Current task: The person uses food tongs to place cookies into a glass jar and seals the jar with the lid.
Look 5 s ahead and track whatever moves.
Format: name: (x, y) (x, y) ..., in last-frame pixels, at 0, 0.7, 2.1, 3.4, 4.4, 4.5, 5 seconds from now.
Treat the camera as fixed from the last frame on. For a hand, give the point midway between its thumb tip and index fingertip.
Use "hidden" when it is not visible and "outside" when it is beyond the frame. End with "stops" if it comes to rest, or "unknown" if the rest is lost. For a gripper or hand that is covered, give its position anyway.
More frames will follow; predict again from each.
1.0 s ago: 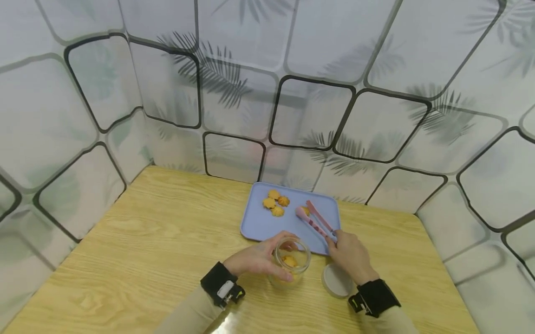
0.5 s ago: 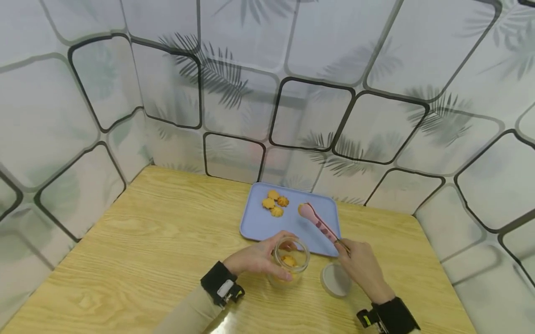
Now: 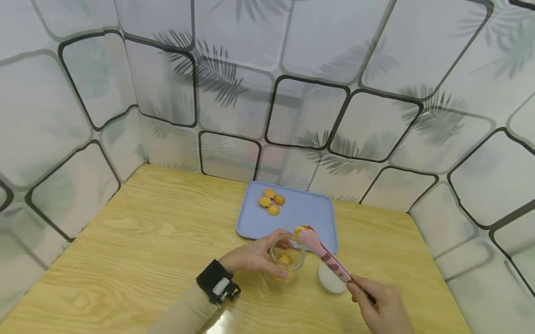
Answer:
pink-tipped food tongs: (343, 274) (335, 284) (294, 222) (334, 275) (333, 247) (329, 236) (302, 212)
flower-shaped golden cookie: (300, 232) (289, 245) hidden hidden hidden hidden hidden
flower-shaped golden cookie: (273, 210) (273, 210) (274, 208) (287, 242) hidden hidden hidden
right hand: (346, 280) (337, 294) (301, 231) (339, 284) (334, 253) (328, 240) (306, 218)

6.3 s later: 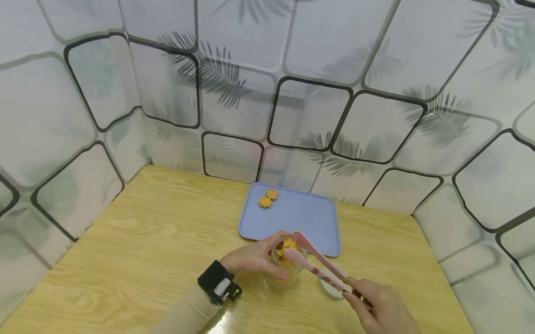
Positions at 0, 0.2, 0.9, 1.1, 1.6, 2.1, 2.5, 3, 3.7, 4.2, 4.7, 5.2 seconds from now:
pink-tipped food tongs: (336, 278) (336, 280) (322, 230) (297, 216) (291, 214) (305, 220) (333, 250) (341, 279) (346, 282) (321, 220) (296, 204) (299, 209)
flower-shaped golden cookie: (265, 202) (265, 202) (265, 202) (265, 202) (266, 201) (276, 208) (289, 217) (292, 242) hidden hidden hidden hidden
right hand: (341, 287) (339, 288) (321, 235) (305, 224) (296, 219) (309, 230) (334, 258) (344, 288) (348, 289) (322, 225) (300, 210) (303, 217)

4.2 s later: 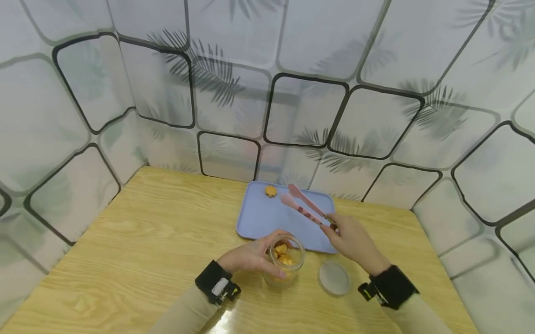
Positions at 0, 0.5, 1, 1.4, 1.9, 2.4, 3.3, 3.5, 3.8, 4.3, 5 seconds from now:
pink-tipped food tongs: (319, 218) (294, 201) (297, 207) (318, 233) (334, 281) (330, 283) (337, 280) (346, 281) (356, 277) (385, 269) (381, 265)
flower-shaped golden cookie: (271, 191) (272, 189) (274, 191) (286, 203) (294, 244) (294, 249) (291, 252) stops
right hand: (321, 223) (298, 208) (301, 215) (321, 240) (340, 289) (339, 293) (342, 290) (349, 288) (360, 285) (389, 279) (370, 265)

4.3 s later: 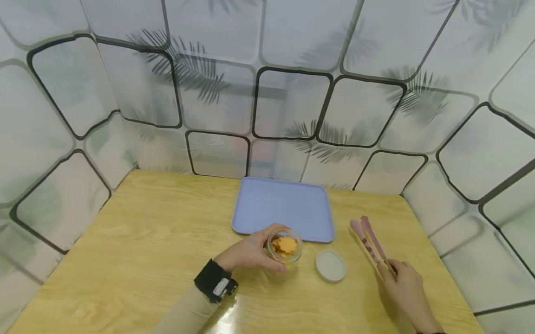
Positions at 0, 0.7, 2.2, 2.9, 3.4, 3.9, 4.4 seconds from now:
round white jar lid: (330, 265) (330, 265) (288, 248) stops
right hand: (382, 264) (363, 252) (282, 241) (275, 245) stops

